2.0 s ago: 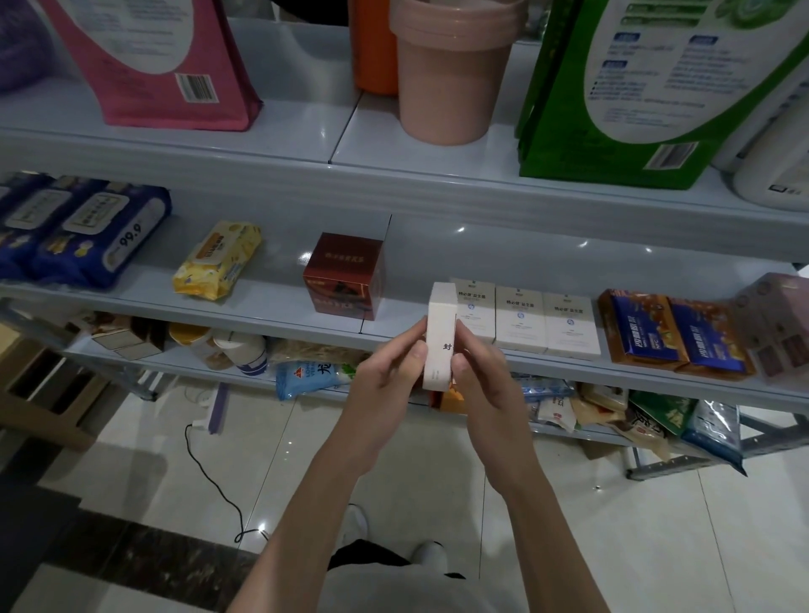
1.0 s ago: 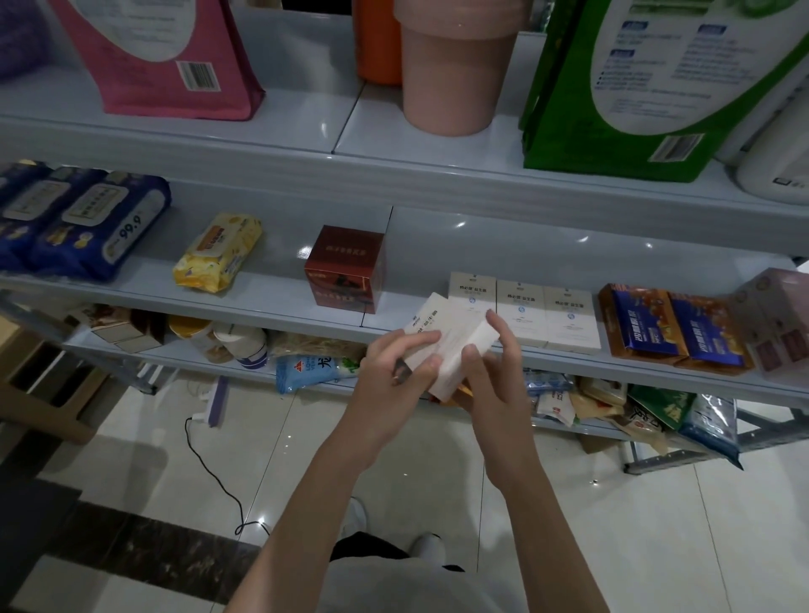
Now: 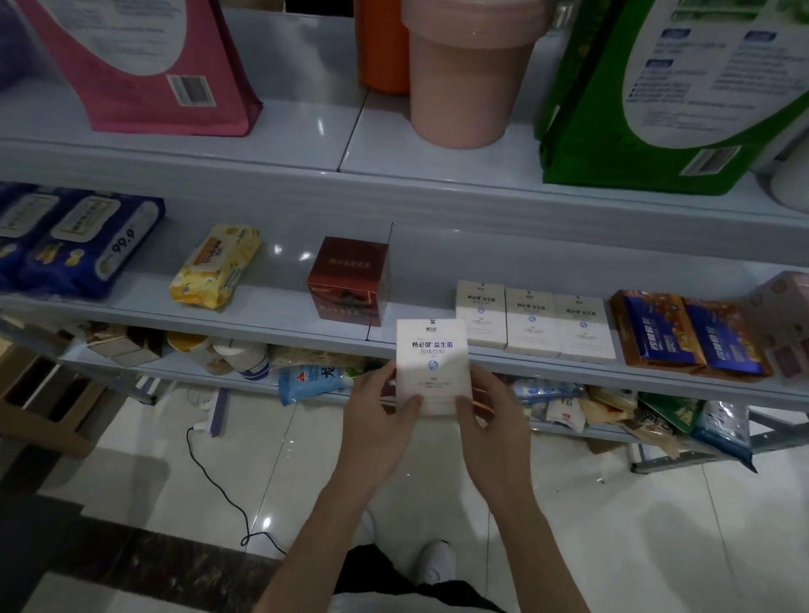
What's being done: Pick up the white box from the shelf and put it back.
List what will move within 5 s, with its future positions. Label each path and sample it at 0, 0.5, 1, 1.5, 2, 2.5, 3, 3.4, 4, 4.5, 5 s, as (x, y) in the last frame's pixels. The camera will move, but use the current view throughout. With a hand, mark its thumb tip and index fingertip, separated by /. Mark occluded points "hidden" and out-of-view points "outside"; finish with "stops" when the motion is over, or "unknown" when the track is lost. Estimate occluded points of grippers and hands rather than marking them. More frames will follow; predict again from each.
small white probiotic box: (434, 364) (420, 342) (420, 342) (426, 315) (429, 299) stops
left hand: (416, 394)/(402, 359) (405, 368)/(398, 346) (408, 369)/(402, 344) (414, 337)/(408, 314) (420, 324)/(414, 299) (410, 323)/(406, 306) (318, 341)/(320, 322) (297, 352)/(300, 340) (426, 369)/(429, 357) (472, 358)/(469, 346) (462, 352)/(468, 326)
right hand: (462, 395)/(465, 363) (443, 373)/(442, 353) (439, 373)/(441, 353) (444, 349)/(441, 334) (445, 324)/(442, 318) (435, 330)/(432, 319) (423, 347)/(417, 327) (433, 359)/(430, 343) (565, 395)/(559, 375) (544, 369)/(536, 354) (492, 353)/(490, 330)

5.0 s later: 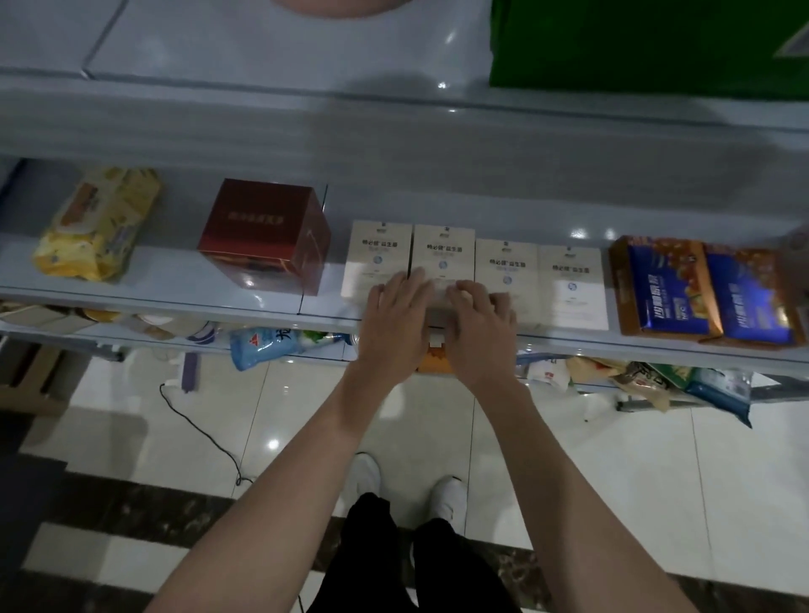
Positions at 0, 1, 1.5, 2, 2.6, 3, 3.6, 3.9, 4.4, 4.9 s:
small white probiotic box: (442, 263) (432, 359) (464, 350) (476, 357) (447, 348) (462, 339) (471, 339) (469, 342) (473, 331) (453, 357)
left hand: (418, 326)/(426, 292) (397, 370)/(402, 357) (406, 385)/(408, 358) (416, 394)/(414, 364) (399, 387)/(397, 348) (408, 382)/(396, 352) (394, 377)/(415, 346) (388, 380)/(412, 347) (408, 391)/(404, 342) (441, 416)/(433, 354)
right hand: (455, 326)/(454, 297) (472, 372)/(468, 355) (522, 390)/(520, 353) (535, 400)/(537, 355) (512, 416)/(524, 366) (532, 402)/(542, 361) (551, 393)/(547, 359) (546, 396)/(547, 364) (531, 394)/(541, 358) (490, 413)/(485, 363)

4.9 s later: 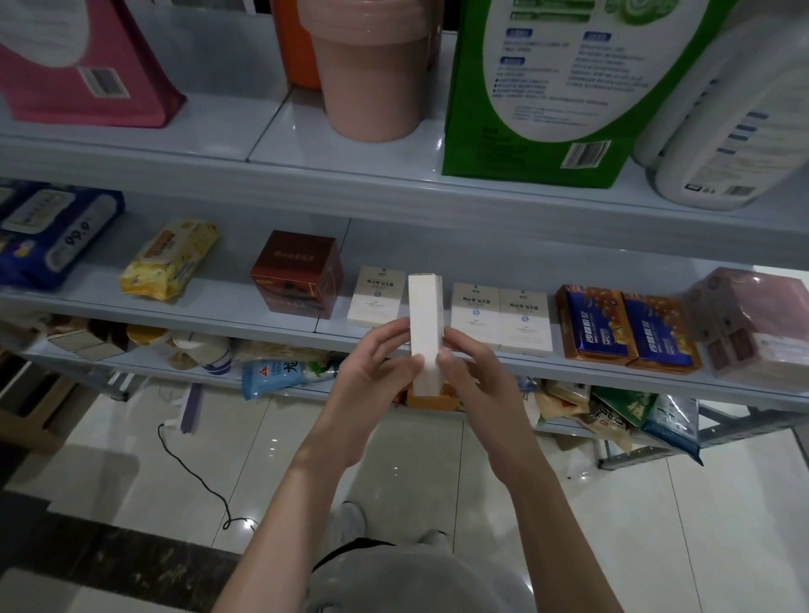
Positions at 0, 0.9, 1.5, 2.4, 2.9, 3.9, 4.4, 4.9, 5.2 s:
small white probiotic box: (426, 331) (425, 319) (431, 328) (431, 326) (442, 327) (420, 323) (433, 324) (439, 331) (440, 333)
left hand: (416, 361)/(412, 324) (402, 343)/(412, 325) (413, 336)/(420, 308) (407, 351)/(402, 318) (406, 352)/(400, 321) (392, 349)/(378, 316) (385, 340)/(394, 313) (387, 340)/(398, 324) (387, 345)/(398, 327)
right hand: (446, 355)/(445, 330) (447, 367)/(437, 340) (449, 349)/(443, 318) (464, 351)/(469, 318) (476, 355)/(480, 325) (461, 366)/(466, 323) (479, 349)/(475, 324) (489, 352)/(481, 333) (490, 354)/(485, 331)

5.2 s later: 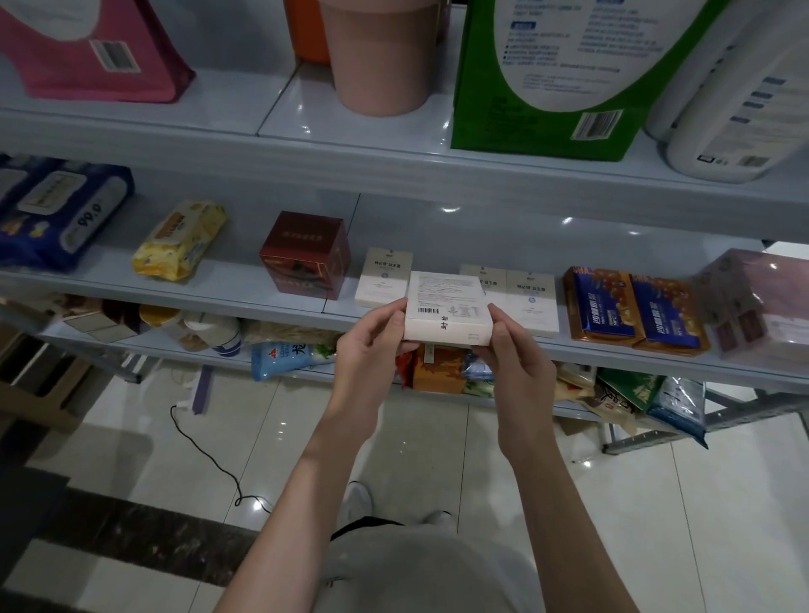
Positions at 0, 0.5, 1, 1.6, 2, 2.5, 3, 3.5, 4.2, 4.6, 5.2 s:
small white probiotic box: (447, 308) (438, 306) (438, 303) (438, 301) (432, 304) (435, 301) (435, 318) (432, 311) (443, 309) (441, 321) (428, 313)
left hand: (395, 319)/(406, 302) (386, 326)/(398, 308) (418, 329)/(418, 299) (426, 349)/(423, 308) (423, 346)/(421, 306) (414, 317)/(423, 287) (418, 313)/(421, 286) (407, 318)/(426, 297) (415, 326)/(426, 307) (419, 329)/(423, 296) (408, 326)/(414, 296)
right hand: (497, 329)/(492, 306) (486, 322)/(474, 321) (467, 338)/(458, 313) (453, 345)/(450, 310) (446, 345)/(447, 309) (454, 332)/(447, 301) (456, 328)/(444, 298) (461, 332)/(445, 311) (468, 334)/(456, 312) (463, 339)/(455, 306) (450, 343)/(449, 307)

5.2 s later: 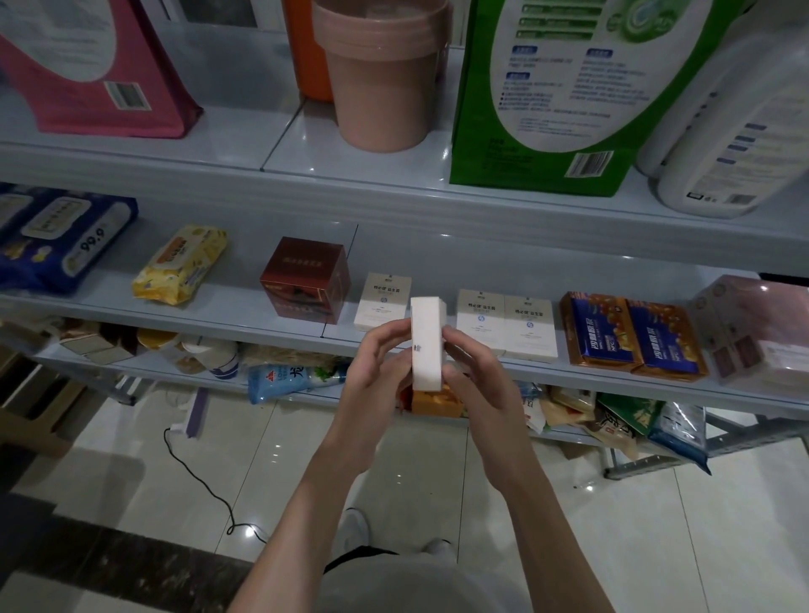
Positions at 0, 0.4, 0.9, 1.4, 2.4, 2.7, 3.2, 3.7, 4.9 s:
small white probiotic box: (427, 343) (438, 328) (430, 320) (441, 344) (441, 334) (456, 335) (438, 335) (430, 340) (429, 320)
left hand: (407, 355)/(413, 325) (413, 349)/(426, 321) (405, 338)/(418, 329) (420, 344)/(429, 316) (423, 346)/(429, 326) (438, 367)/(446, 333) (420, 372)/(425, 347) (410, 373)/(413, 347) (409, 359)/(415, 334)
right hand: (449, 373)/(448, 337) (461, 363)/(455, 325) (447, 365)/(448, 333) (461, 351)/(450, 320) (464, 355)/(461, 327) (509, 328)/(481, 318) (478, 359)/(478, 334) (449, 376)/(451, 353) (445, 359)/(447, 336)

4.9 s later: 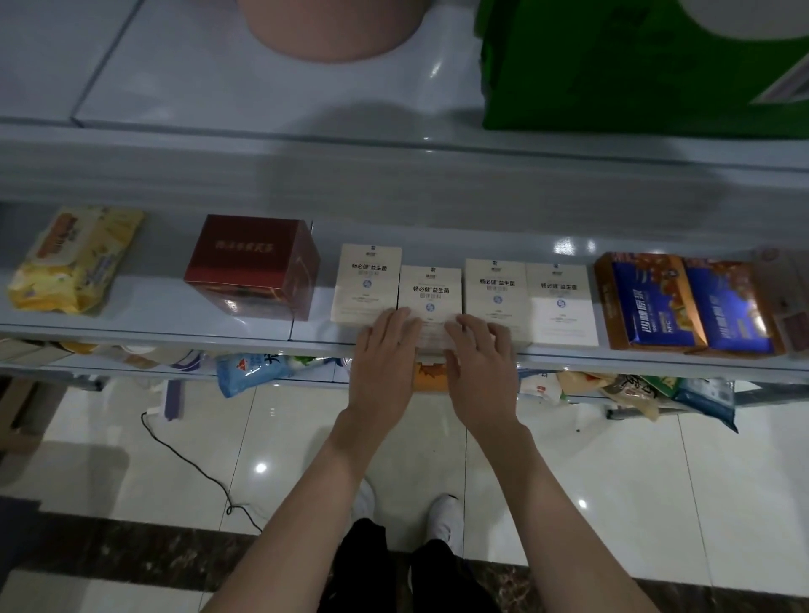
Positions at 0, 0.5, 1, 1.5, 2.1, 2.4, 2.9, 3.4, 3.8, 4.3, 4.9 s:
small white probiotic box: (430, 307) (430, 285) stops
small white probiotic box: (497, 298) (497, 298) (497, 298) (497, 298) (497, 298) (497, 298) (497, 298) (496, 301) (495, 323) (497, 345) (547, 347)
left hand: (407, 361)/(413, 329) (403, 348)/(411, 307) (399, 340)/(392, 311) (289, 389)/(291, 364) (390, 402)/(393, 380) (480, 398)/(482, 380) (479, 367)/(478, 344) (474, 352)/(468, 327) (480, 374)/(474, 351) (474, 375)/(481, 362) (512, 377)/(496, 351)
right hand: (453, 357)/(455, 328) (452, 338)/(453, 306) (444, 342)/(446, 317) (406, 381)/(410, 353) (510, 404)/(511, 375) (587, 413)/(585, 390) (536, 383)/(536, 360) (505, 367)/(514, 338) (509, 373)/(512, 355) (526, 375)/(530, 352) (605, 384)/(603, 350)

